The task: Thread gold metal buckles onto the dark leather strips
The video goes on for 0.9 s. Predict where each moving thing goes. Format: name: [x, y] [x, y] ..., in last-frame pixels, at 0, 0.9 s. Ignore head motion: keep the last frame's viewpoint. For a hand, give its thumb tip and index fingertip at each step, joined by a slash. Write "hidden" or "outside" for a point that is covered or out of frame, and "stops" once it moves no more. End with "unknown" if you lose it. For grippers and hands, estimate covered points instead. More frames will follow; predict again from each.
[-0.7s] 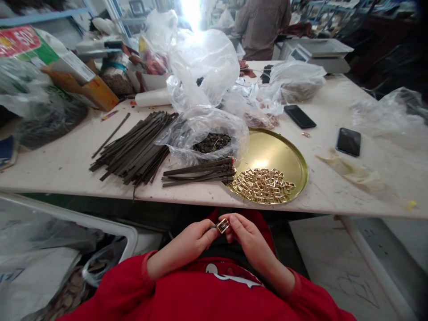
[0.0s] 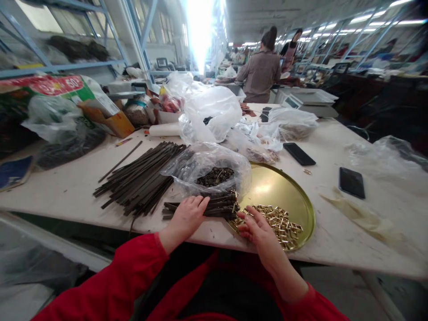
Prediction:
bundle of buckled leather strips: [209, 207] outside
left hand: [205, 212]/[209, 198] outside
right hand: [244, 214]/[245, 207] [202, 282]/[204, 259]

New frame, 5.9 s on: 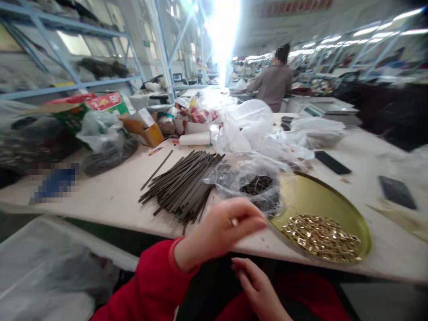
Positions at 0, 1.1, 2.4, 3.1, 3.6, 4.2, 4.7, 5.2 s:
dark leather strip: hidden [293, 230] [252, 222] [266, 239] [282, 243] [292, 250] [298, 265] [291, 261]
small dark leather loop: hidden hidden hidden [278, 211] [301, 226] [301, 244] [301, 265] [294, 262]
left hand: [255, 218]/[249, 222] [296, 235]/[288, 247] [255, 223]/[260, 223] [269, 237]/[276, 236] [287, 248]/[289, 246] [292, 255]/[289, 268] [301, 271]/[299, 286] unknown

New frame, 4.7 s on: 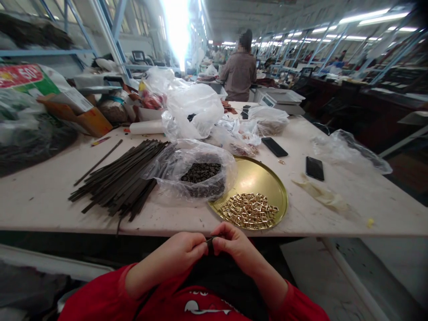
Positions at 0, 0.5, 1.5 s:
dark leather strip: [208, 242] [207, 239] [211, 215]
right hand: [212, 243]/[215, 238] [218, 238]/[217, 232] [222, 223]/[224, 225]

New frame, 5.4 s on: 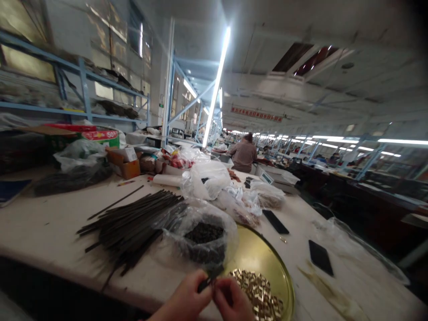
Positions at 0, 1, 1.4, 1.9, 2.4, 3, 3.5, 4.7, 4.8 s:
dark leather strip: [204, 284] [206, 289] [210, 290] [213, 294] [212, 292] [212, 313] [215, 316] [211, 308] [212, 310]
gold metal buckle: hidden [222, 281] [219, 288] [214, 301] [213, 293] [213, 307] [213, 318] [213, 307] [214, 308]
left hand: [210, 287]/[208, 293] [210, 297]/[213, 294] [208, 298]/[208, 299] [215, 303]/[210, 305] [211, 295]/[206, 298] [215, 312]/[208, 311] outside/[207, 320] [209, 314]/[211, 315] [209, 316]/[212, 317]
right hand: [217, 284]/[217, 284] [222, 281]/[224, 278] [222, 286]/[223, 282] [218, 297]/[218, 291] [223, 307]/[216, 294] outside/[210, 319] outside outside/[215, 315] outside/[215, 316]

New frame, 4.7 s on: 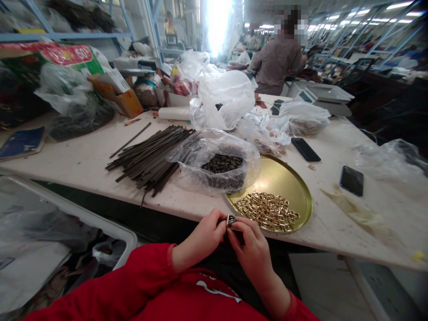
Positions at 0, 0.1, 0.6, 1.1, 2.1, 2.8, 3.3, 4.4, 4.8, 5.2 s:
dark leather strip: [228, 221] [229, 222] [229, 227] [233, 228] [237, 230] [236, 227] [234, 224] [230, 232] [231, 236] [233, 236]
gold metal buckle: [230, 220] [231, 221] [231, 226] [234, 228] [236, 229] [234, 227] [234, 224] [228, 231] [230, 236] [231, 238]
left hand: [226, 224]/[228, 224] [226, 225]/[228, 225] [228, 228]/[227, 231] [233, 229]/[229, 233] [236, 232]/[231, 235] [235, 229]/[230, 232] [233, 227]/[229, 230] [228, 231]/[224, 233] [231, 238]/[227, 238] [231, 238]/[229, 238]
right hand: [233, 231]/[232, 226] [234, 231]/[232, 227] [235, 236]/[234, 232] [238, 232]/[236, 225] [240, 231]/[236, 224] [237, 230]/[234, 224] [235, 225]/[237, 221] [232, 240]/[228, 233] [234, 242]/[236, 246] [239, 232]/[238, 230]

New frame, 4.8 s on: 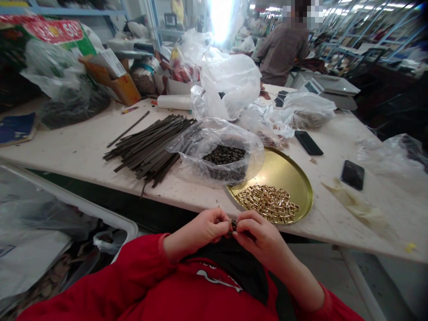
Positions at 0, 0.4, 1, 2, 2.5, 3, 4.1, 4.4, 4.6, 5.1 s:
dark leather strip: [233, 226] [236, 226] [235, 223] [234, 223] [231, 221] [231, 222] [231, 216] [232, 213] [236, 214] [238, 212]
gold metal buckle: [232, 226] [233, 228] [234, 221] [236, 220] [233, 217] [234, 220] [232, 215] [232, 212] stops
left hand: [233, 228]/[229, 228] [234, 228]/[231, 228] [235, 226]/[233, 229] [231, 220]/[232, 221] [229, 220]/[233, 204] [232, 225]/[238, 206] [224, 216]/[230, 200] [225, 215]/[231, 198] [234, 215]/[235, 215] [235, 213]/[233, 212]
right hand: [237, 233]/[238, 236] [241, 223]/[240, 221] [241, 224]/[241, 225] [245, 227]/[239, 219] [241, 222]/[238, 218] [243, 225]/[240, 222] [234, 222]/[232, 211] [236, 215]/[233, 212] [241, 216]/[239, 211] [238, 218]/[237, 215]

